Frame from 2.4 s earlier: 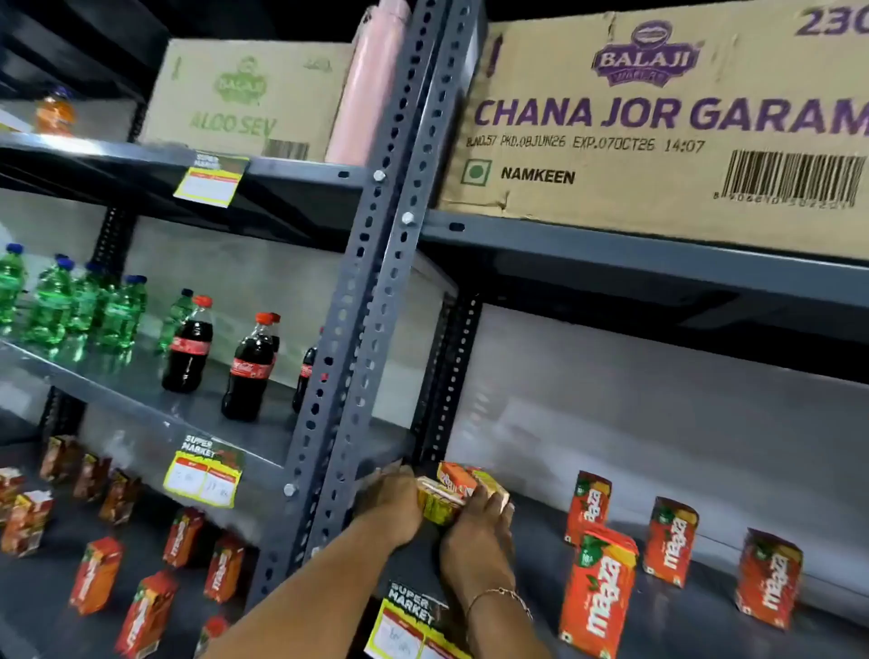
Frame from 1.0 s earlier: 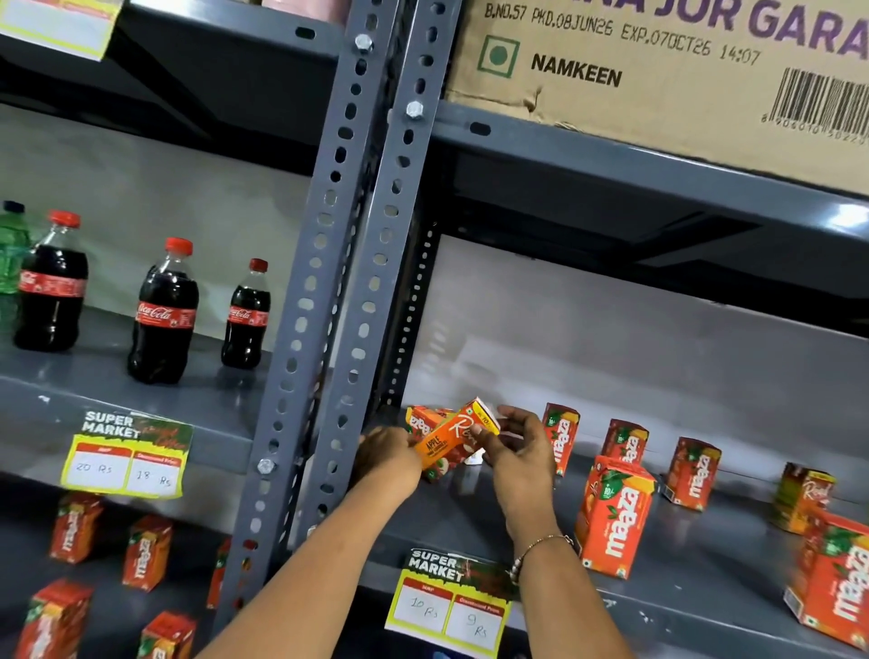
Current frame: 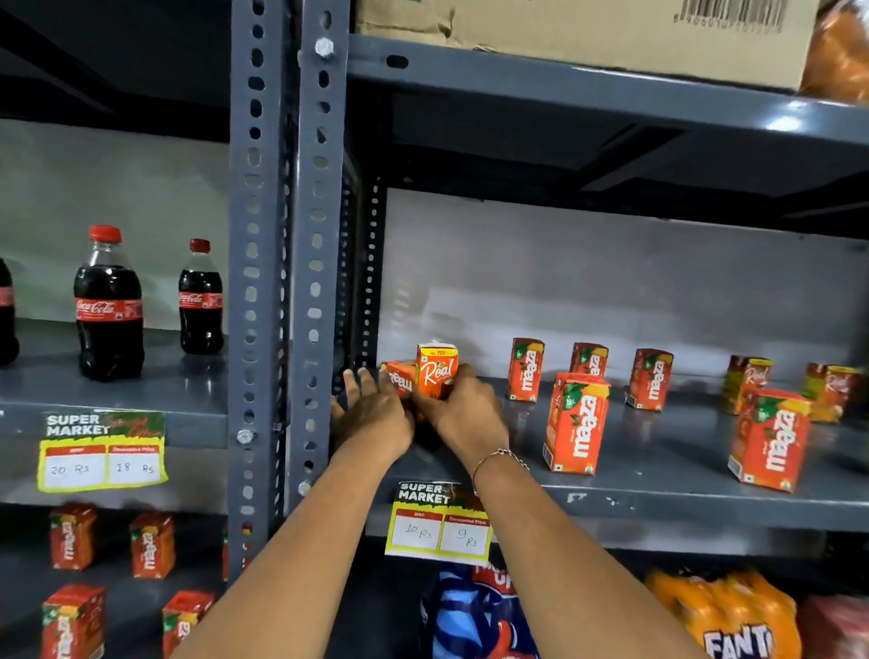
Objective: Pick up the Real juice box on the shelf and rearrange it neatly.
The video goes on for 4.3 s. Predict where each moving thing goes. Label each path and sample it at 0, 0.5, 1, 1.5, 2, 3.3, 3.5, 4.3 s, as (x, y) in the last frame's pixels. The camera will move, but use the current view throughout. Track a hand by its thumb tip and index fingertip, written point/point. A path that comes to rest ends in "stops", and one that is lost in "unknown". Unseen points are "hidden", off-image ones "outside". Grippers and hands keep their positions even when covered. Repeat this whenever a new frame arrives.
orange Real juice box: (436, 371) (459, 287) (813, 303) outside outside outside stops
left hand: (399, 407)/(377, 362) (418, 355)/(403, 305) (712, 346)/(678, 288) outside/(852, 402) (852, 442)/(835, 423) (846, 454)/(839, 460) stops
right hand: (405, 389)/(445, 379) (425, 309)/(466, 289) (759, 314)/(795, 322) outside outside outside outside outside

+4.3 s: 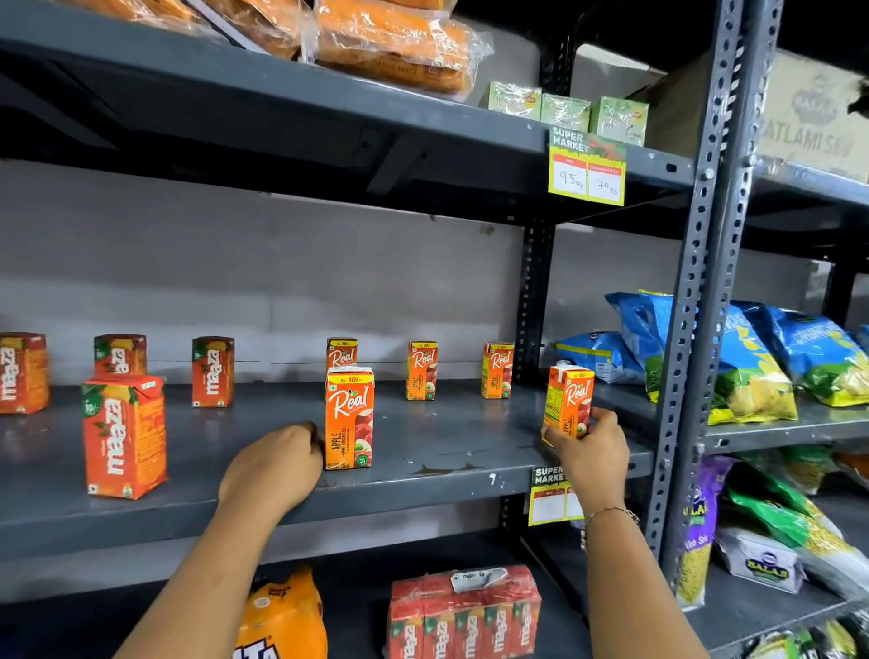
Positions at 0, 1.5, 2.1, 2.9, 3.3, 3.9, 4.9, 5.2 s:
left hand: (314, 437)/(314, 449) (316, 436)/(316, 445) (100, 366)/(108, 290) outside outside outside outside outside
right hand: (545, 428)/(580, 415) (537, 414)/(609, 395) (134, 292)/(152, 218) outside outside outside outside outside

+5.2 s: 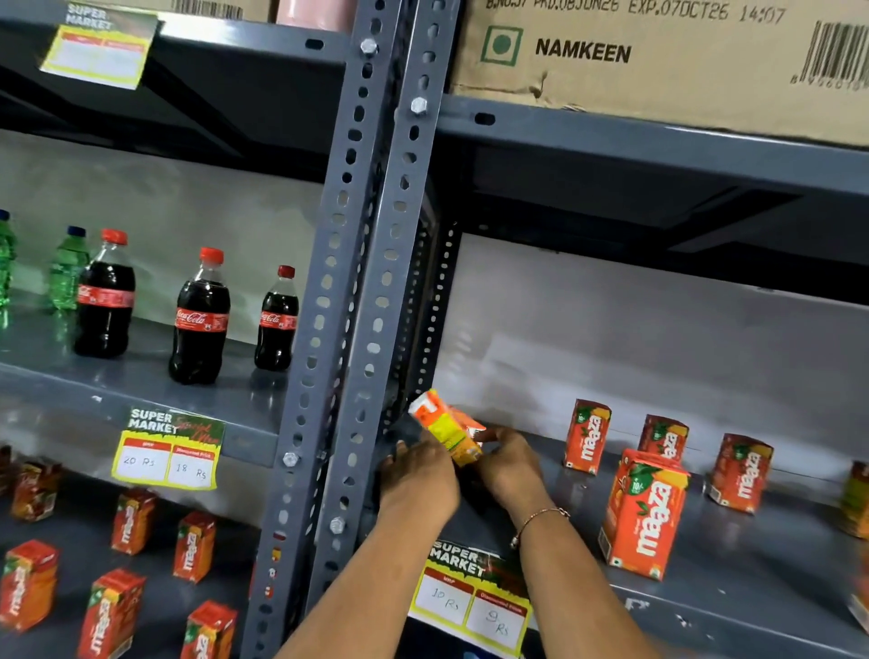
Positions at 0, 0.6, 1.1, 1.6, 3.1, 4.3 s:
orange Real juice box: (447, 427) (455, 421) (463, 437) (466, 441) (585, 347) outside
left hand: (436, 468)/(427, 446) (436, 462)/(436, 439) (451, 471)/(426, 411) (433, 466)/(437, 399) (558, 351)/(533, 319) outside
right hand: (458, 453)/(470, 441) (445, 467)/(481, 447) (447, 477)/(487, 447) (462, 461)/(488, 442) (538, 361)/(593, 352) outside

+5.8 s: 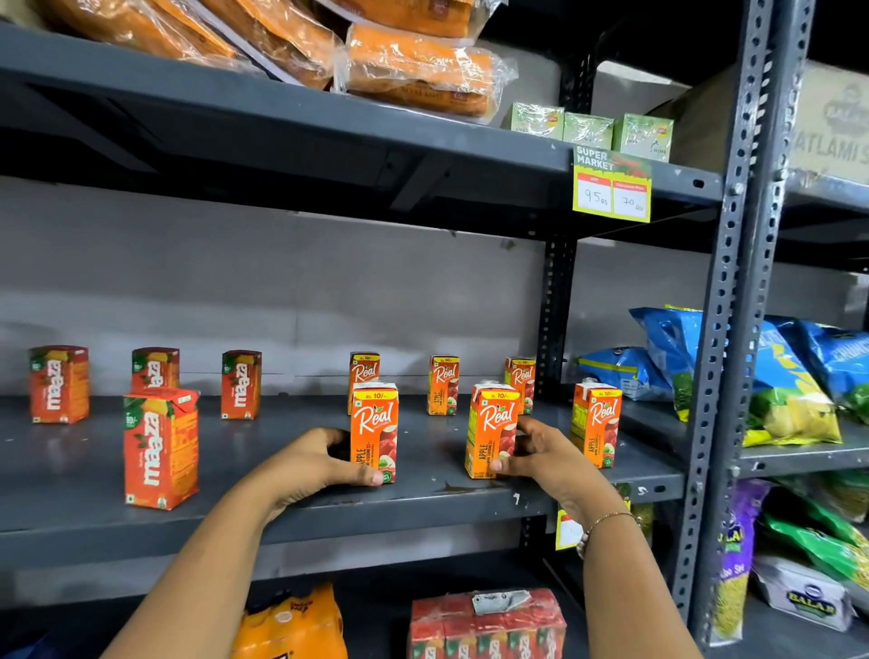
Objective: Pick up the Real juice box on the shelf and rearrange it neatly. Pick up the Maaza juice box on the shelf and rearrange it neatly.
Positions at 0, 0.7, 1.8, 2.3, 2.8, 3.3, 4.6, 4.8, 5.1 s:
orange Real juice box: (492, 431) (493, 431) hidden hidden hidden hidden hidden hidden (445, 432)
left hand: (387, 479)/(376, 453) (388, 488)/(370, 448) (300, 425)/(239, 319) outside outside outside outside outside outside

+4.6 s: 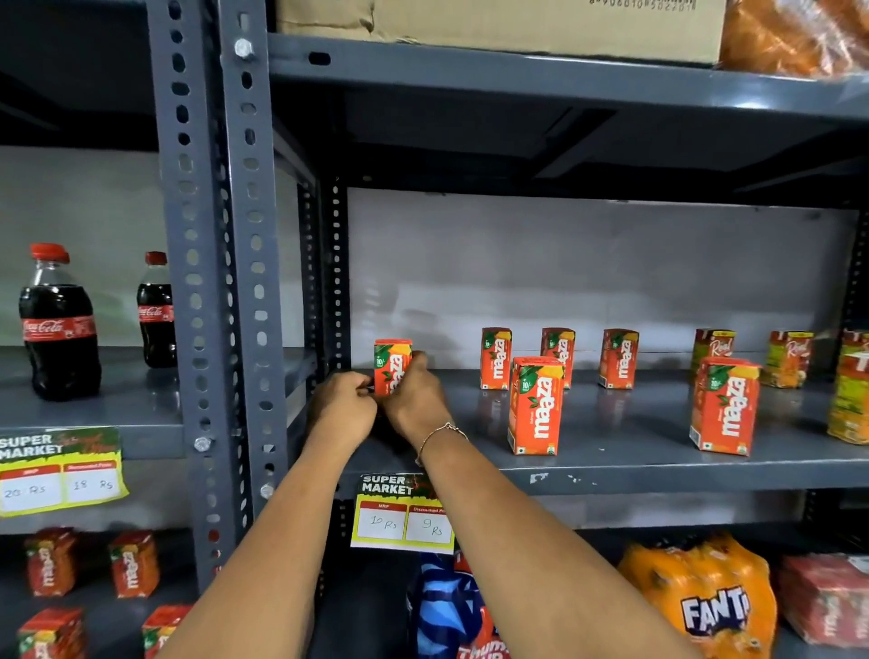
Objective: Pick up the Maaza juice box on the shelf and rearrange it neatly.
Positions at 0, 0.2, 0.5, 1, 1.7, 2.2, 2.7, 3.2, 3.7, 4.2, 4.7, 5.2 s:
red-orange Maaza juice box: (392, 368) (405, 358) (467, 257) (630, 376) (607, 405) (614, 407) (617, 407) (618, 406) (621, 406) (629, 407) stops
left hand: (360, 399)/(379, 382) (359, 391)/(378, 365) (398, 371)/(415, 343) (470, 415)/(488, 394) (548, 450)/(534, 425) (544, 451)/(534, 428) (545, 453)/(527, 427) (545, 453)/(523, 426) (544, 454)/(526, 428) (548, 458)/(528, 425) (545, 457)/(526, 429) (547, 456)/(531, 432)
right hand: (370, 393)/(404, 367) (384, 378)/(416, 356) (420, 275)/(474, 247) (601, 393)/(636, 362) (624, 442)/(614, 401) (626, 444)/(616, 401) (627, 445)/(615, 404) (626, 443)/(616, 403) (625, 444)/(618, 399) (712, 440)/(733, 426) (685, 414)/(721, 399) (685, 411)/(709, 399)

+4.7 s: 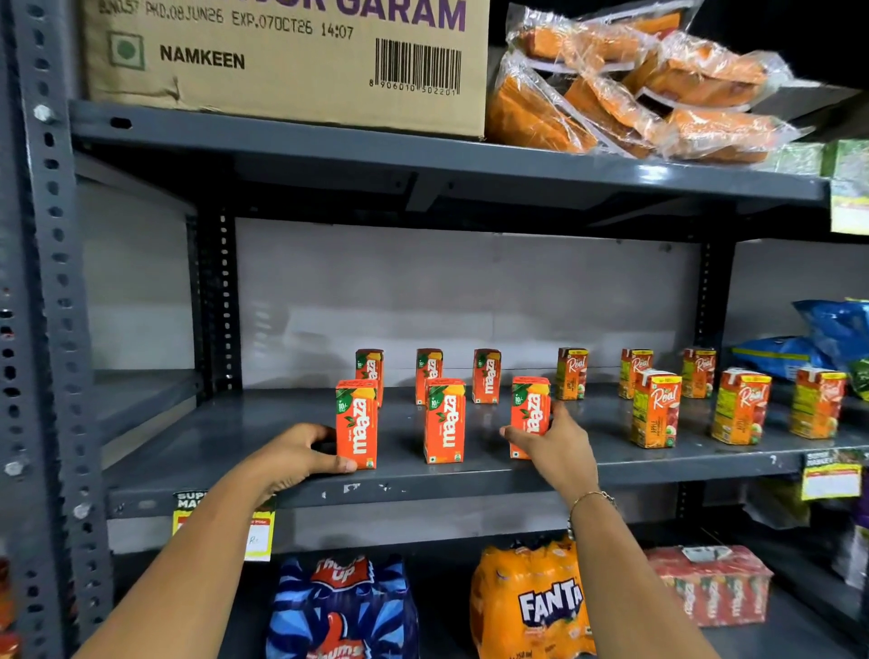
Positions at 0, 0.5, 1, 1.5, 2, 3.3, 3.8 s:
left hand: (360, 469)/(355, 443) (362, 467)/(354, 446) (359, 469)/(354, 450) (368, 466)/(351, 427) (421, 333)/(378, 287) (656, 437)/(640, 420) (655, 437)/(634, 420)
right hand: (499, 426)/(534, 411) (500, 423)/(527, 412) (498, 426)/(526, 416) (497, 424)/(532, 407) (530, 389)/(573, 352) (729, 425)/(750, 415) (727, 424)/(747, 412)

